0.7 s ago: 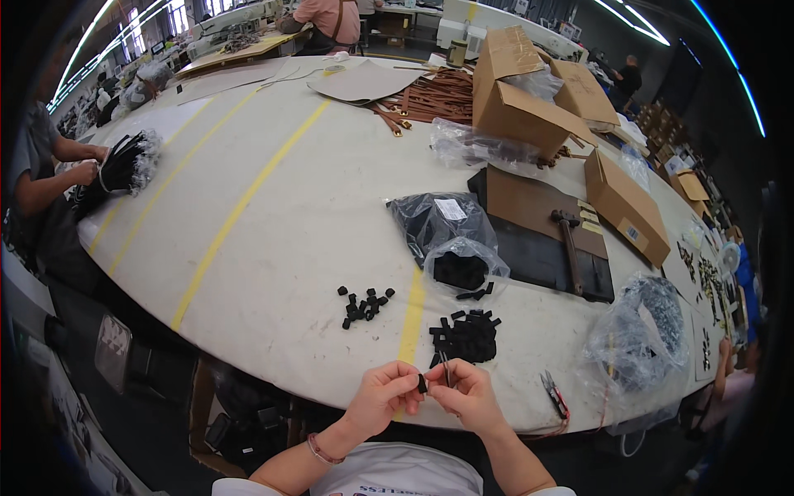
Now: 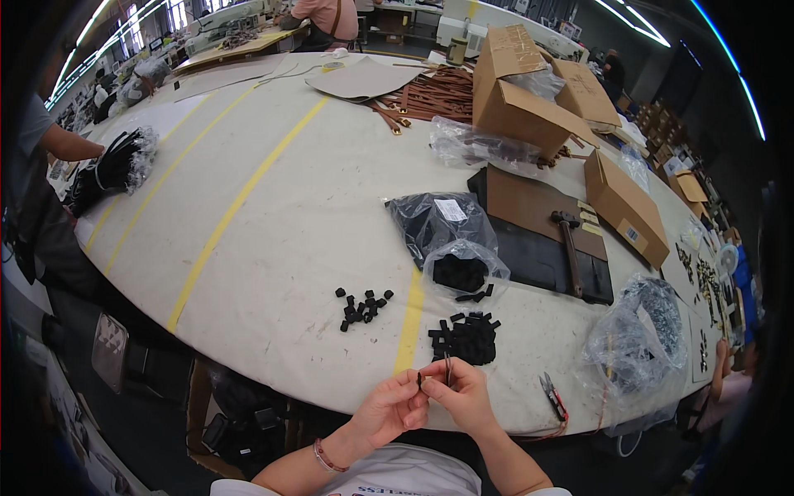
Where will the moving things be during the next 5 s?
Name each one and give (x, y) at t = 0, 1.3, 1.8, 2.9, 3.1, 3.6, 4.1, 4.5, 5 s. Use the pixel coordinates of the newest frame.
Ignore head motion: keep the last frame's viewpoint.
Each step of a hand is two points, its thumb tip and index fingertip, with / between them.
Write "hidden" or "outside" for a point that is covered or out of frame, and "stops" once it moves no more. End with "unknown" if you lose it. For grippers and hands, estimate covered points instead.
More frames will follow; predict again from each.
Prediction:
small black fabric loop: (419, 379) (416, 385) (420, 381) (417, 377) (458, 369) (498, 358) (467, 381) (424, 387) (422, 386)
small metal thread snips: (448, 371) (435, 381) (439, 378) (436, 377) (471, 378) (508, 358) (482, 383) (442, 388) (438, 388)
left hand: (410, 380)/(422, 383) (413, 388)/(411, 391) (412, 391)/(411, 387) (407, 390)/(409, 382) (428, 417)/(434, 407) (461, 481)/(472, 468) (429, 426)/(433, 417) (418, 397)/(414, 391) (412, 385)/(412, 389)
right hand: (427, 382)/(423, 375) (428, 390)/(425, 382) (428, 384)/(430, 380) (426, 381)/(428, 377) (451, 376)/(454, 375) (489, 359)/(489, 361) (465, 384)/(466, 382) (431, 389)/(435, 388) (429, 389)/(432, 386)

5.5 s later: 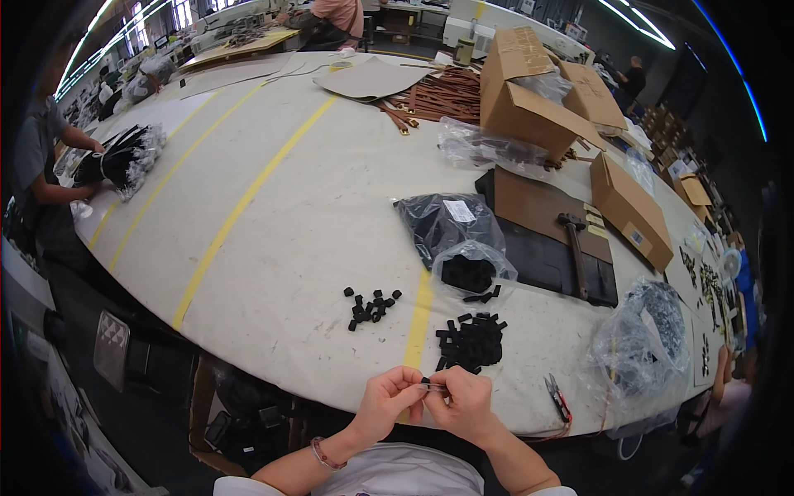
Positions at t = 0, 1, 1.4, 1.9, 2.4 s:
small black fabric loop: (426, 382) (430, 398) (424, 376) (416, 374) (414, 374)
small metal thread snips: (438, 388) (441, 376) (440, 366) (431, 356) (427, 362)
left hand: (420, 388)/(422, 386) (427, 395)/(426, 394) (422, 383)/(421, 379) (411, 370)/(409, 370) (410, 373)/(411, 367)
right hand: (433, 387)/(437, 384) (429, 391)/(435, 389) (427, 377)/(430, 369) (423, 363)/(422, 371) (415, 371)/(419, 372)

